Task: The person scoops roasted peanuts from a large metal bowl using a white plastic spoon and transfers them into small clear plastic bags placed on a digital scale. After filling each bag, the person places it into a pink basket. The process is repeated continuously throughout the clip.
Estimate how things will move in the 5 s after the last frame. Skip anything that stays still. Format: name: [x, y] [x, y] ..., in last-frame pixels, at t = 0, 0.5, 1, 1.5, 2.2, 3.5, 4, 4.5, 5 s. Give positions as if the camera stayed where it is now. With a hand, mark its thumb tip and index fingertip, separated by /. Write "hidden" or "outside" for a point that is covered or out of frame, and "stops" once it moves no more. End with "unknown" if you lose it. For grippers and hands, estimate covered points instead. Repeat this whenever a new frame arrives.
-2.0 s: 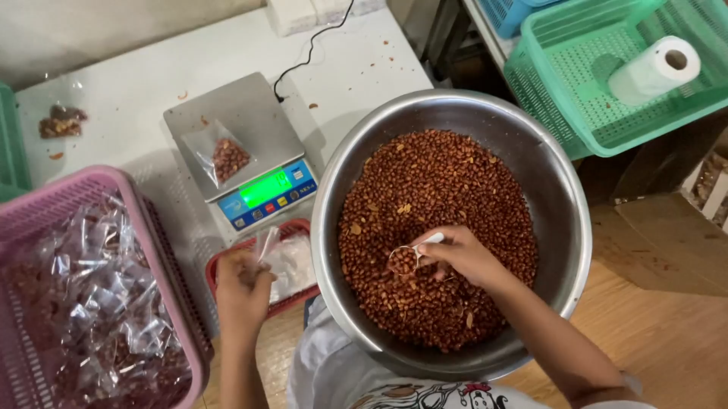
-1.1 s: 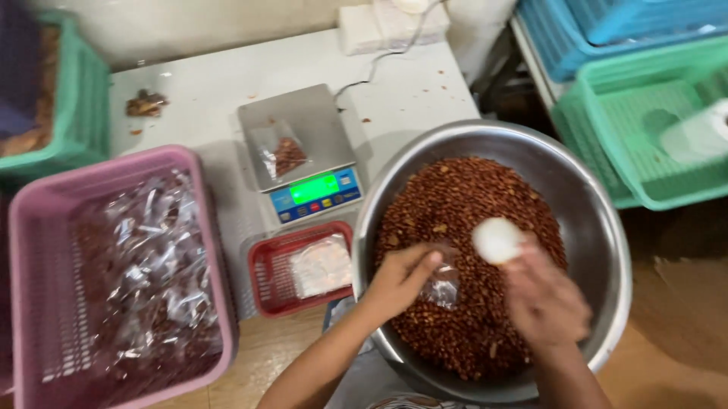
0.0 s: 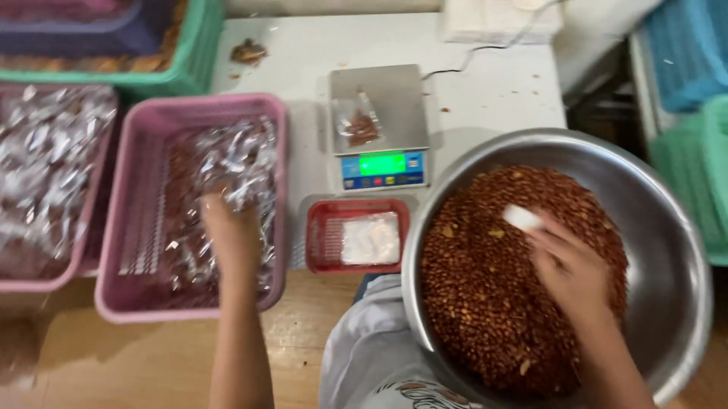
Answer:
white plastic spoon: [524, 220] [494, 268] [507, 265] [506, 219] [540, 255] [585, 251] [626, 267] [511, 217] [490, 267]
small clear peanut bag: [358, 123] [358, 123] [358, 123] [358, 123] [358, 123] [473, 216] [280, 116] [254, 189] hidden
small clear peanut bag: hidden hidden [465, 283] [473, 266] [474, 260] [366, 131] stops
left hand: [248, 203]/[230, 190] [359, 230]/[356, 219] [459, 288]/[465, 292] [478, 283]/[488, 259] [489, 259]/[488, 256] [454, 216]/[460, 225] [269, 106]/[248, 95] [263, 194]/[244, 191] [348, 224]/[347, 222]
right hand: [539, 244]/[528, 231] [491, 269]/[484, 263] [527, 272]/[520, 259] [518, 241]/[513, 228] [554, 270]/[553, 257] [592, 276]/[604, 268] [637, 309]/[631, 276] [520, 242]/[518, 232] [492, 269]/[482, 264]

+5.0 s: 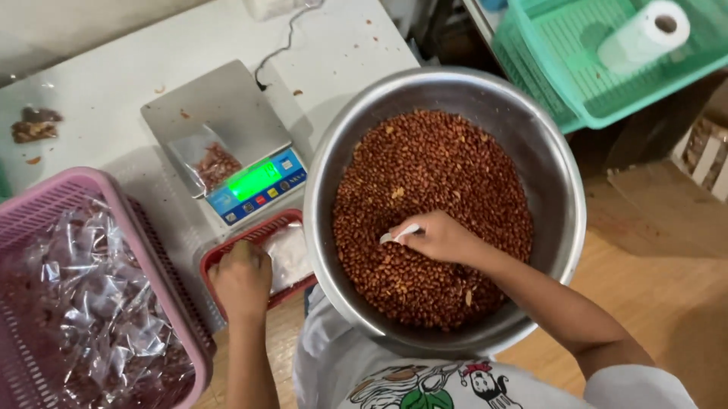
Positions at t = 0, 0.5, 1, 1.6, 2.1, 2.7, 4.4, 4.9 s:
white plastic spoon: [399, 234] [401, 238] [364, 244] [374, 227] [445, 204] [423, 221] hidden [388, 176]
small clear peanut bag: hidden [265, 245] [367, 270] [362, 259] [200, 147] [217, 155] stops
left hand: [256, 257]/[252, 257] [269, 261]/[256, 238] [364, 267]/[372, 231] [391, 277]/[372, 236] [189, 160]/[182, 157] outside [320, 342]/[324, 326] [354, 382]/[349, 351]
right hand: [402, 236]/[392, 234] [415, 235]/[406, 229] [388, 258]/[378, 261] [403, 237]/[387, 223] [455, 210]/[455, 198] [434, 231]/[429, 216] unknown

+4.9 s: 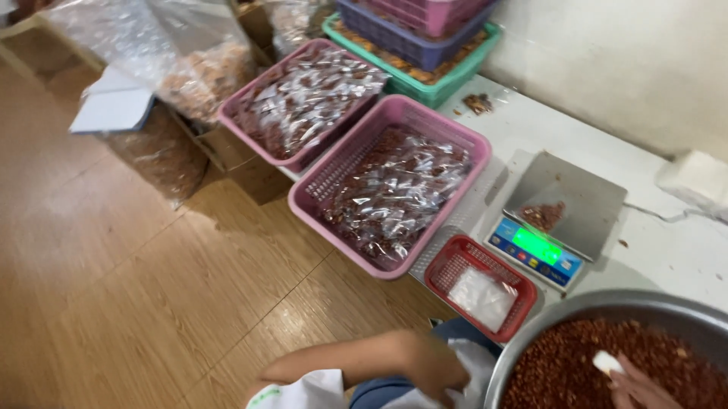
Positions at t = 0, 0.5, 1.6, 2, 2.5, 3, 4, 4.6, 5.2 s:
white plastic spoon: [609, 364] hidden [582, 337] [586, 334] [573, 337] [581, 354] [603, 398] [642, 364] outside
small clear peanut bag: [543, 211] [543, 211] [543, 211] [543, 211] [543, 211] [543, 211] [543, 211] [543, 211] [554, 174]
small clear peanut bag: hidden hidden [553, 315] [579, 365] [581, 370] [578, 368] [532, 292] [584, 371] [572, 208]
left hand: [452, 402]/[461, 386] [492, 277]/[507, 272] [531, 317]/[559, 308] [554, 356]/[579, 354] [556, 359]/[579, 357] [554, 356]/[578, 354] [529, 316]/[533, 309] [588, 380]/[617, 356] [566, 172]/[562, 168]

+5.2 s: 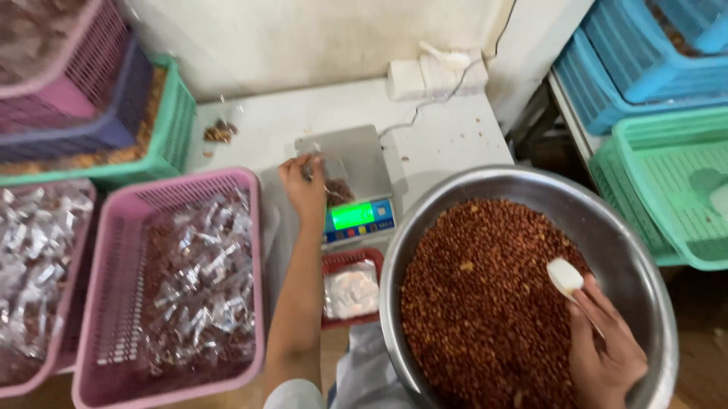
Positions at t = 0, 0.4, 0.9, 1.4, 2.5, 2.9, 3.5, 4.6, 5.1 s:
white plastic spoon: [568, 281] [529, 277] [474, 282] [490, 287] [456, 265] [447, 299] [476, 295] [594, 291] [491, 258]
small clear peanut bag: [312, 166] [381, 239] [467, 339] [414, 247] [338, 189] [338, 189] [338, 189] [279, 158] hidden
small clear peanut bag: hidden hidden hidden hidden hidden hidden [435, 318] [338, 184] [338, 184]
left hand: [316, 161]/[312, 158] [369, 218]/[369, 205] [477, 310]/[490, 313] [421, 254]/[421, 247] [295, 214]/[280, 200] [343, 286]/[340, 273] [432, 318]/[438, 325] [265, 154]/[249, 152] [250, 190]/[229, 176]
right hand: [571, 303]/[576, 293] [541, 298]/[540, 287] [485, 288]/[478, 277] [504, 291]/[497, 277] [467, 280]/[460, 273] [458, 301]/[449, 297] [493, 297]/[484, 287] [603, 311]/[613, 298] [502, 275]/[498, 265]

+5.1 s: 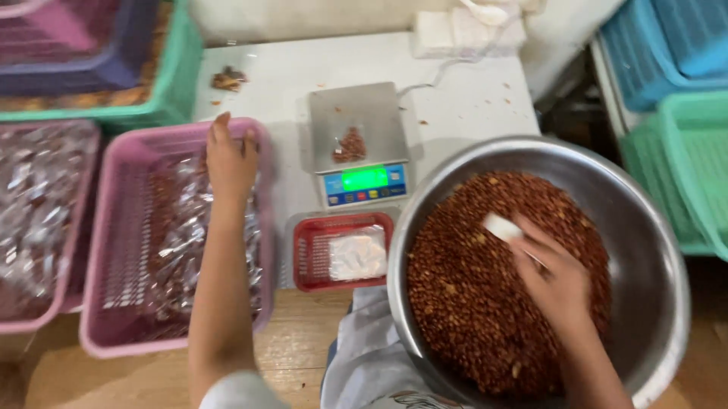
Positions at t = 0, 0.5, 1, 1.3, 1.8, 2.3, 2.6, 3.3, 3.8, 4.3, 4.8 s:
white plastic spoon: [505, 231] [460, 272] [475, 267] [467, 256] [558, 256] [509, 276] [518, 263] [573, 280] [566, 264] [454, 260] [462, 284]
small clear peanut bag: [349, 142] [349, 142] [349, 142] [349, 142] [349, 142] [344, 130] [459, 281] [356, 148] stops
small clear peanut bag: hidden hidden [429, 289] [441, 293] [366, 165] [368, 144] [368, 144] [328, 122] [229, 165] hidden hidden
left hand: [255, 142]/[233, 125] [340, 247]/[338, 236] [430, 284]/[436, 297] [453, 291]/[452, 285] [357, 170]/[355, 159] [327, 132]/[319, 136] [468, 302]/[471, 264] [325, 116]/[321, 114] [217, 148]/[190, 148] [350, 251]/[341, 238] [381, 259]/[383, 250]
right hand: [515, 250]/[512, 239] [460, 280]/[454, 274] [490, 268]/[482, 260] [489, 280]/[483, 264] [556, 287]/[563, 278] [522, 289]/[513, 272] [533, 282]/[525, 265] [582, 302]/[583, 285] [575, 287]/[572, 274] [463, 267]/[453, 261] [475, 285]/[468, 275]

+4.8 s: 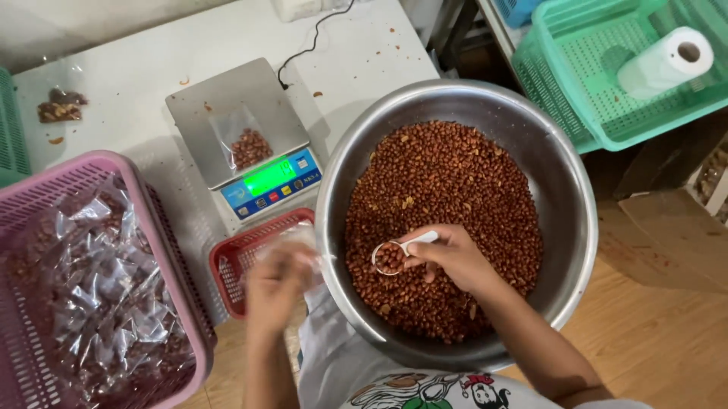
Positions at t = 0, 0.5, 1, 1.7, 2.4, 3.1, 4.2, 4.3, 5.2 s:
white plastic spoon: [398, 252] [384, 246] [416, 235] [491, 223] [414, 181] [401, 248] [484, 201] [454, 211] [404, 195]
small clear peanut bag: [245, 144] [245, 144] [245, 144] [202, 116] hidden hidden hidden hidden hidden
small clear peanut bag: [298, 252] [380, 272] [391, 271] [248, 149] [248, 149] [248, 149] [248, 149] [212, 129] [387, 279]
small clear peanut bag: hidden hidden hidden hidden hidden [270, 246] [231, 139] [238, 151] [238, 151]
left hand: [308, 258]/[307, 249] [382, 271]/[391, 239] [405, 289]/[401, 263] [193, 115]/[188, 115] [161, 199]/[139, 186] [273, 264]/[263, 246] [233, 136]/[234, 141] [207, 126]/[205, 127] [374, 241]/[387, 238]
right hand: [410, 249]/[402, 241] [407, 261]/[403, 249] [437, 248]/[427, 234] [510, 227]/[508, 211] [434, 200]/[427, 188] [412, 244]/[402, 241] [494, 223]/[492, 216] [469, 230]/[461, 221] [422, 215]/[413, 203]

